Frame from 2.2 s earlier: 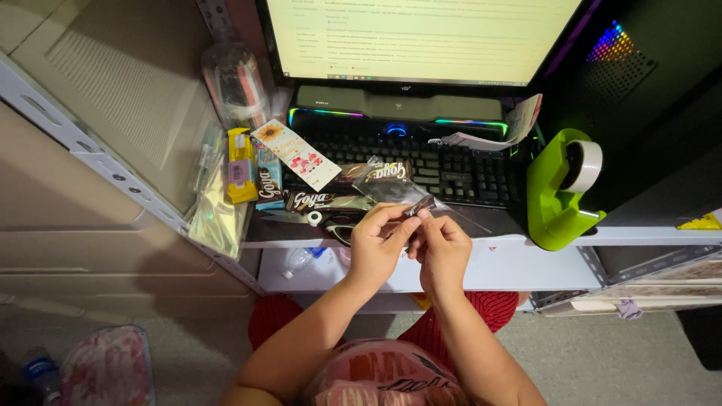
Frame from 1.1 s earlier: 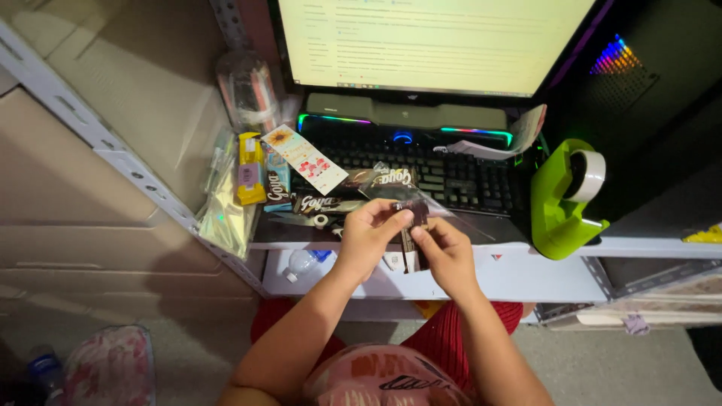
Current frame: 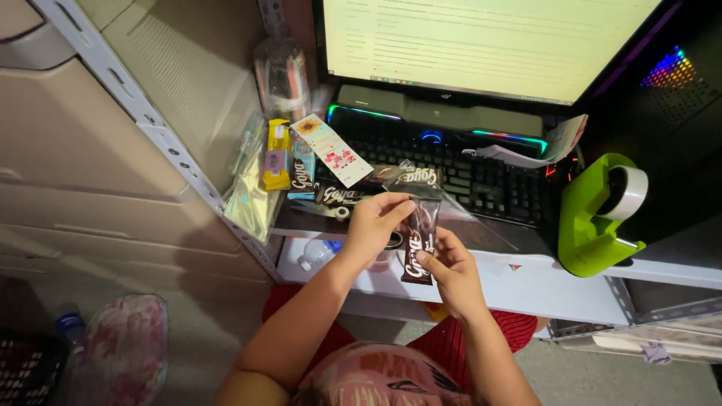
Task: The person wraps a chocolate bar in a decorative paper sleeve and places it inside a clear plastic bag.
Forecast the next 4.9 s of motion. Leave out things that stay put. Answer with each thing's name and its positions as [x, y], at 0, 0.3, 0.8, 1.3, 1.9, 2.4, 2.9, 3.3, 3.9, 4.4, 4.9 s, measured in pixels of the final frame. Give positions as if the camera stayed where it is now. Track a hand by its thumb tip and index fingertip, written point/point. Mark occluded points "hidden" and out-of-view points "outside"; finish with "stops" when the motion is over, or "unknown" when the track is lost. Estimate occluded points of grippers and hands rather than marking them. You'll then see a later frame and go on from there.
dark brown Goya chocolate bar: [420, 240] [436, 246] [443, 244] [434, 232] [459, 244] [481, 205] [460, 234] [417, 260] [437, 265] [443, 266] [443, 268]
sunflower paper sleeve: [332, 150] [332, 150] [337, 153] [323, 156] [353, 171] [383, 204] [400, 192] [413, 188] [423, 192] stops
left hand: [414, 203]/[412, 195] [357, 197]/[373, 216] [334, 143]/[298, 125] [322, 146]/[298, 123] [351, 177]/[350, 136] [377, 225]/[381, 177] [388, 224]/[389, 176] [391, 218]/[395, 174] [399, 240]/[409, 193] [405, 238]/[409, 197] [413, 243]/[412, 203]
right hand: [415, 254]/[421, 227] [447, 240]/[445, 228] [448, 243]/[453, 233] [445, 225]/[441, 218] [451, 238]/[455, 227] [490, 220]/[496, 198] [459, 253]/[465, 227] [423, 270]/[419, 256] [448, 263]/[442, 255] [456, 265]/[450, 254] [457, 269]/[450, 258]

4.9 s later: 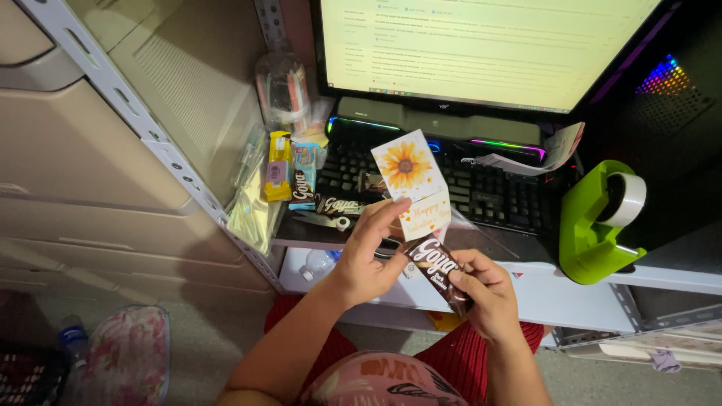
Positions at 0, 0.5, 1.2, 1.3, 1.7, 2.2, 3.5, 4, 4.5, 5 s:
dark brown Goya chocolate bar: [440, 272] [446, 268] [432, 265] [432, 264] [430, 262] [423, 268] [417, 272] [427, 267] [429, 268] [423, 270]
sunflower paper sleeve: [419, 198] [427, 196] [423, 193] [421, 193] [419, 194] [421, 196] [422, 212] [435, 202] [438, 201] [426, 212]
left hand: [409, 246]/[406, 206] [402, 240]/[420, 223] [405, 239]/[413, 216] [404, 240]/[409, 214] [409, 240]/[419, 214] [404, 244]/[414, 212] [422, 244]/[418, 199] [423, 247]/[434, 218] [405, 248]/[410, 222] [409, 252]/[397, 218]
right hand: [454, 273]/[446, 262] [461, 271]/[454, 262] [445, 268]/[441, 255] [442, 268]/[438, 255] [439, 266]/[435, 254] [431, 271]/[446, 231] [422, 278]/[437, 233] [431, 273]/[433, 250] [434, 271]/[435, 255] [428, 272]/[432, 259]

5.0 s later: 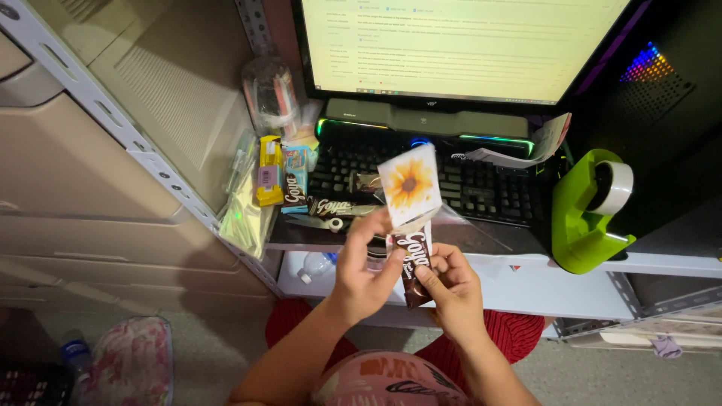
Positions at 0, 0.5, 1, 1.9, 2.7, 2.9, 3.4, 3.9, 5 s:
sunflower paper sleeve: [413, 209] [403, 215] [399, 203] [410, 203] [385, 208] [384, 203] [385, 202] [397, 208] [389, 206]
left hand: [398, 249]/[384, 215] [404, 234]/[404, 215] [395, 229]/[393, 228] [398, 250]/[402, 227] [403, 245]/[398, 221] [393, 233]/[389, 210] [391, 225]/[387, 203] [398, 229]/[399, 203] [407, 225]/[423, 204]
right hand: [420, 268]/[424, 255] [426, 263]/[432, 255] [431, 262]/[446, 241] [430, 260]/[430, 250] [416, 268]/[427, 248] [430, 269]/[418, 263] [421, 315]/[437, 259] [418, 322]/[437, 276] [427, 309]/[442, 269]

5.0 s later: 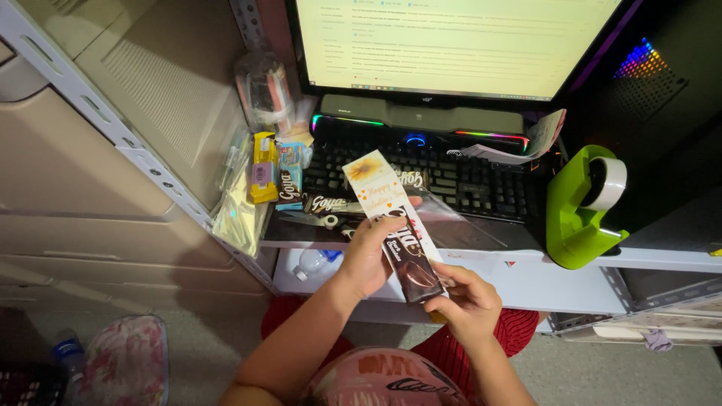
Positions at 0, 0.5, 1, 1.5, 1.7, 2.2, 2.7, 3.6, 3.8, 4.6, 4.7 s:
dark brown Goya chocolate bar: [410, 257] [404, 251] [404, 252] [410, 248] [414, 252] [413, 256] [415, 260] [430, 257] [425, 256] [417, 250] [417, 250]
sunflower paper sleeve: [386, 203] [370, 204] [369, 204] [380, 204] [383, 207] [379, 225] [383, 230] [396, 238] [388, 238] [385, 228] [385, 228]
left hand: [404, 222]/[420, 201] [398, 217]/[401, 194] [401, 223]/[408, 205] [412, 227]/[422, 210] [416, 227]/[429, 216] [376, 209]/[395, 205] [379, 214]/[383, 202] [366, 230]/[378, 237] [361, 231]/[370, 241] [359, 225]/[367, 222] [358, 228]/[359, 222]
right hand: [424, 306]/[439, 266] [429, 285]/[427, 273] [430, 278]/[428, 285] [430, 274]/[428, 285] [433, 274]/[437, 284] [436, 277]/[449, 252] [438, 278]/[443, 269] [461, 273]/[467, 270] [453, 269]/[460, 270] [443, 266]/[452, 266] [442, 264]/[451, 265]

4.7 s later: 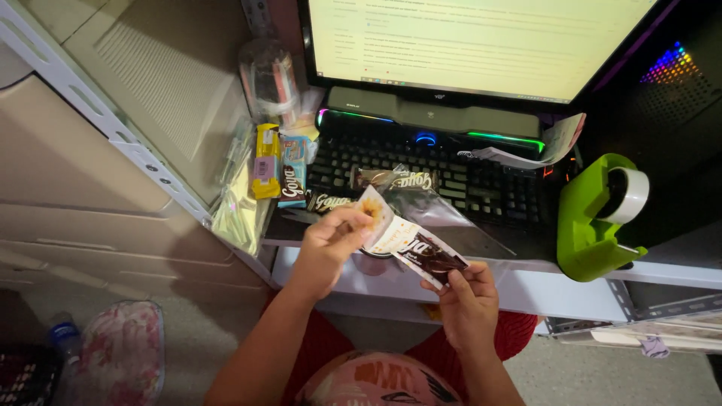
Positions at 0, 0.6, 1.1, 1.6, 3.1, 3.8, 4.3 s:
dark brown Goya chocolate bar: [428, 257] [423, 259] [412, 257] [352, 177] [315, 255] [332, 260] [358, 245]
sunflower paper sleeve: [395, 233] [389, 228] [381, 221] [321, 152] [280, 229] [293, 229] [328, 210]
tan roll of clear tape: hidden hidden hidden hidden [681, 247] [646, 160] hidden
left hand: [367, 232]/[369, 226] [359, 225]/[368, 221] [393, 240]/[373, 192] [321, 171]/[302, 140] [287, 241]/[264, 210] [306, 244]/[280, 213] [342, 236]/[309, 194]
right hand: [453, 273]/[463, 275] [449, 281]/[454, 275] [436, 283]/[440, 276] [551, 179]/[544, 183] [693, 252]/[710, 291] [646, 154]/[653, 132] [605, 156]/[589, 154]

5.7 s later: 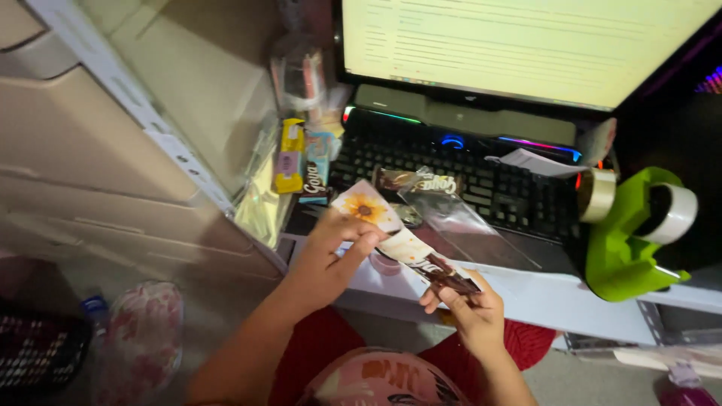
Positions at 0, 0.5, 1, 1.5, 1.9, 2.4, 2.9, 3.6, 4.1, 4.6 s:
dark brown Goya chocolate bar: [441, 273] [468, 269] [444, 274] [433, 279] [431, 286] [431, 289] [425, 292] [418, 284] [416, 284] [405, 288]
sunflower paper sleeve: [398, 238] [420, 236] [421, 233] [410, 232] [410, 237] [414, 242] [407, 243] [401, 241] stops
left hand: [372, 236]/[386, 242] [383, 235]/[400, 233] [405, 248]/[406, 224] [397, 238]/[400, 215] [391, 237]/[397, 227] [391, 228]/[402, 227] [394, 234]/[393, 235] [387, 222]/[388, 219] [385, 217]/[385, 218] [385, 219]/[383, 226]
right hand: [443, 290]/[439, 265] [467, 287]/[467, 265] [460, 307]/[448, 272] [444, 319]/[455, 269] [439, 329]/[453, 282] [437, 330]/[458, 290] [436, 329]/[454, 292] [433, 320]/[451, 279] [429, 322]/[441, 284] [417, 327]/[425, 292]

